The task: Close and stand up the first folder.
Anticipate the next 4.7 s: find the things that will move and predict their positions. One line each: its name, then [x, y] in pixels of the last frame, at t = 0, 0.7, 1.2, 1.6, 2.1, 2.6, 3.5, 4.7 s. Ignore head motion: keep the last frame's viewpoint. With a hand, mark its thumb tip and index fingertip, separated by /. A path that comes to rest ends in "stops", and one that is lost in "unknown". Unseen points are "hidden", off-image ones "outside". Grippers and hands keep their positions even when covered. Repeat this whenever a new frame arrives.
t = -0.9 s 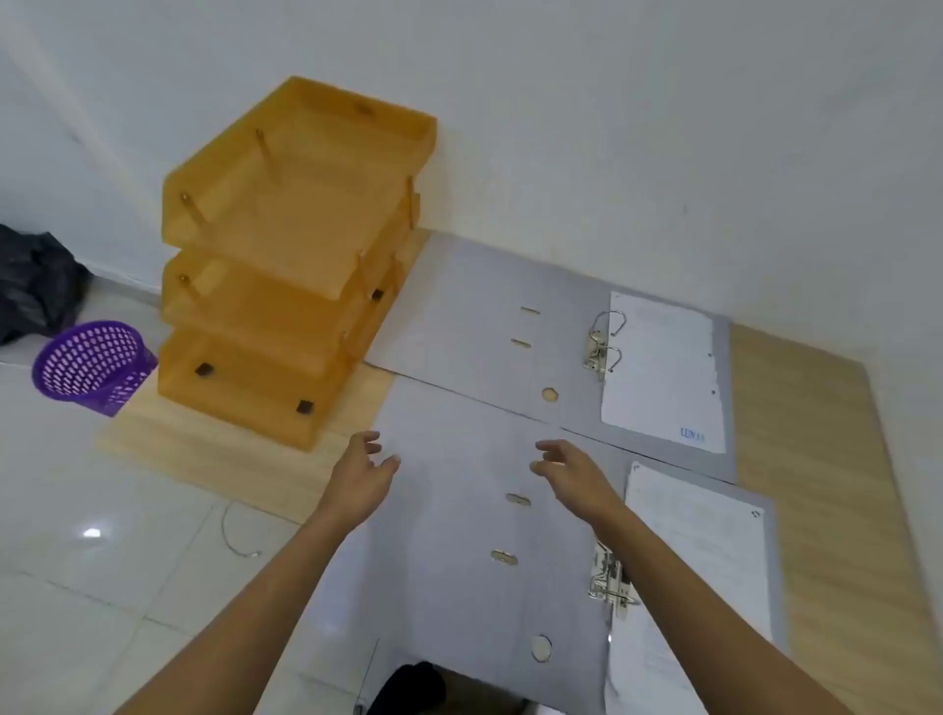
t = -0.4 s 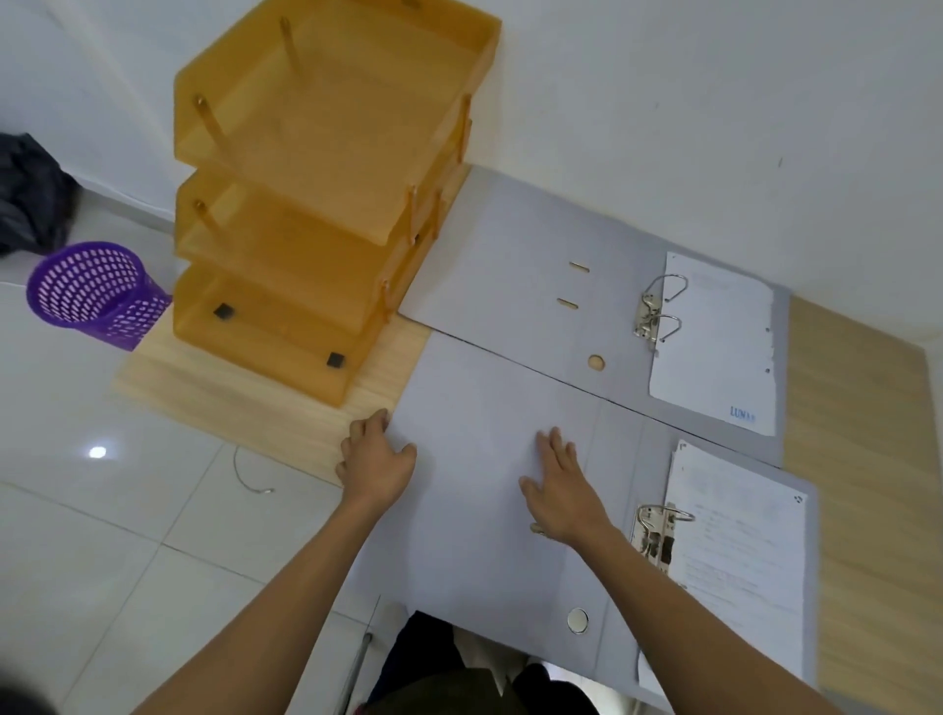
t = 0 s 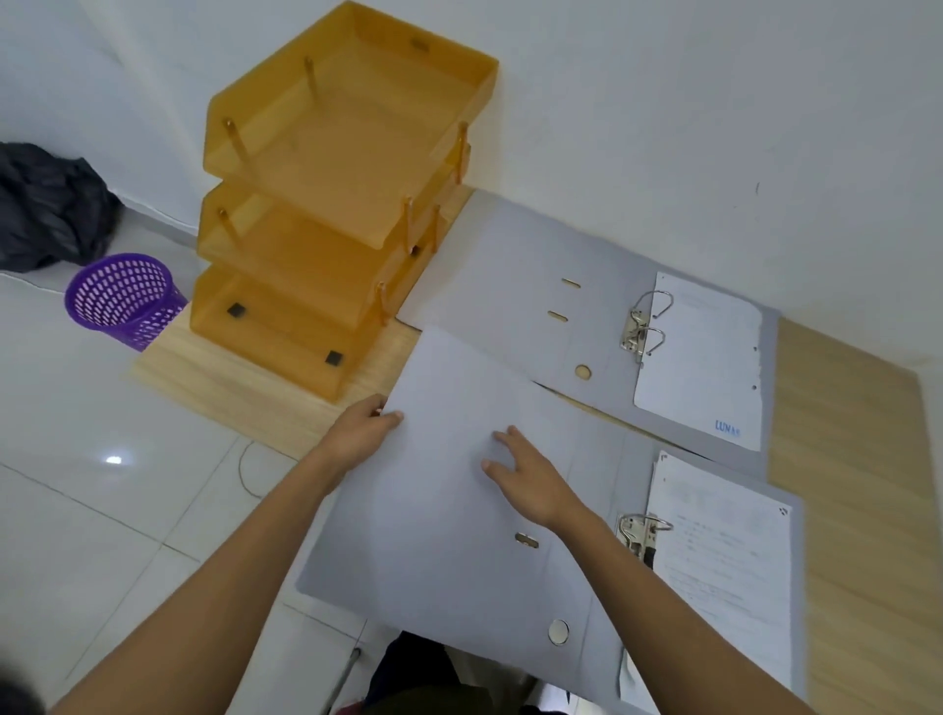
grey lever arch binder: [567, 531] [804, 697] [749, 633] [737, 635] [766, 623] [920, 597] outside outside
left hand: [398, 411]/[405, 410] [765, 464]/[764, 445] [691, 575]/[645, 503] [684, 584]/[626, 536] [746, 540]/[697, 549] outside outside outside
right hand: [486, 459]/[497, 430] [797, 471]/[770, 418] [854, 613]/[871, 551] [758, 614]/[756, 548] [765, 582]/[784, 554] outside/[930, 506] outside outside

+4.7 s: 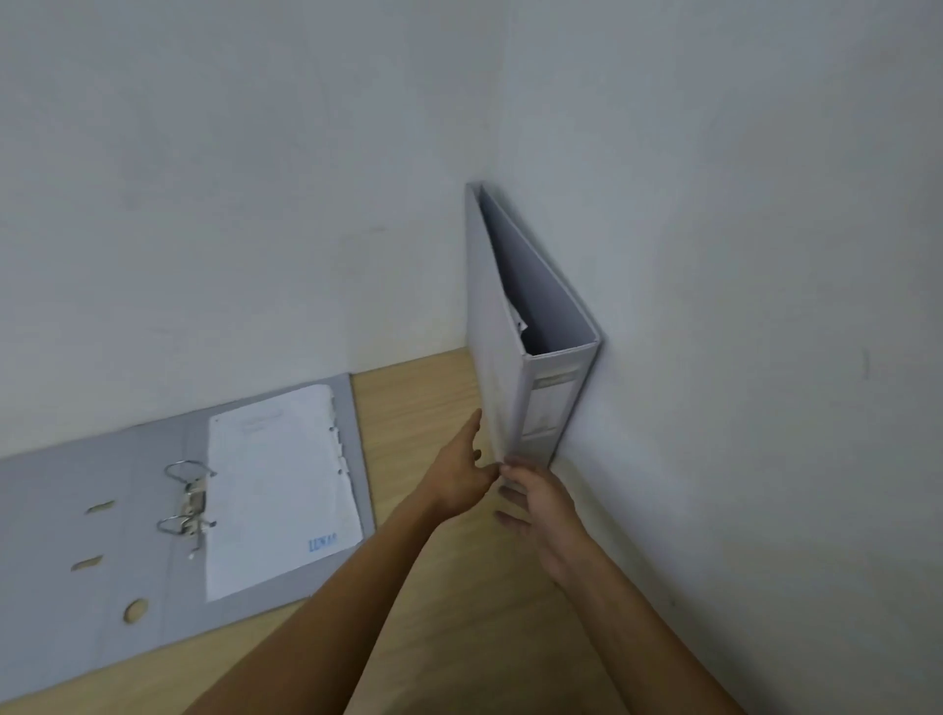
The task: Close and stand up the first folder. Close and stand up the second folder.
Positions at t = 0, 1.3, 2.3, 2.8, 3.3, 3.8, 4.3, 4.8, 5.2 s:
grey lever arch binder: [523, 346] hidden hidden [542, 332] stops
grey lever arch binder: [162, 519] [162, 519] [128, 622] [48, 654] [211, 580] [289, 589] [287, 593] [261, 565] [301, 473]
left hand: [502, 467]/[473, 407] outside outside outside [81, 633]/[73, 588] [167, 671]/[127, 632] [159, 661]/[164, 652] [122, 588]/[195, 584] [248, 606]/[264, 527]
right hand: [503, 468]/[499, 458] [12, 601]/[51, 542] outside outside [164, 535]/[150, 503] [301, 596]/[320, 520] [243, 643]/[284, 570] [168, 558]/[260, 515] [221, 572]/[270, 454]

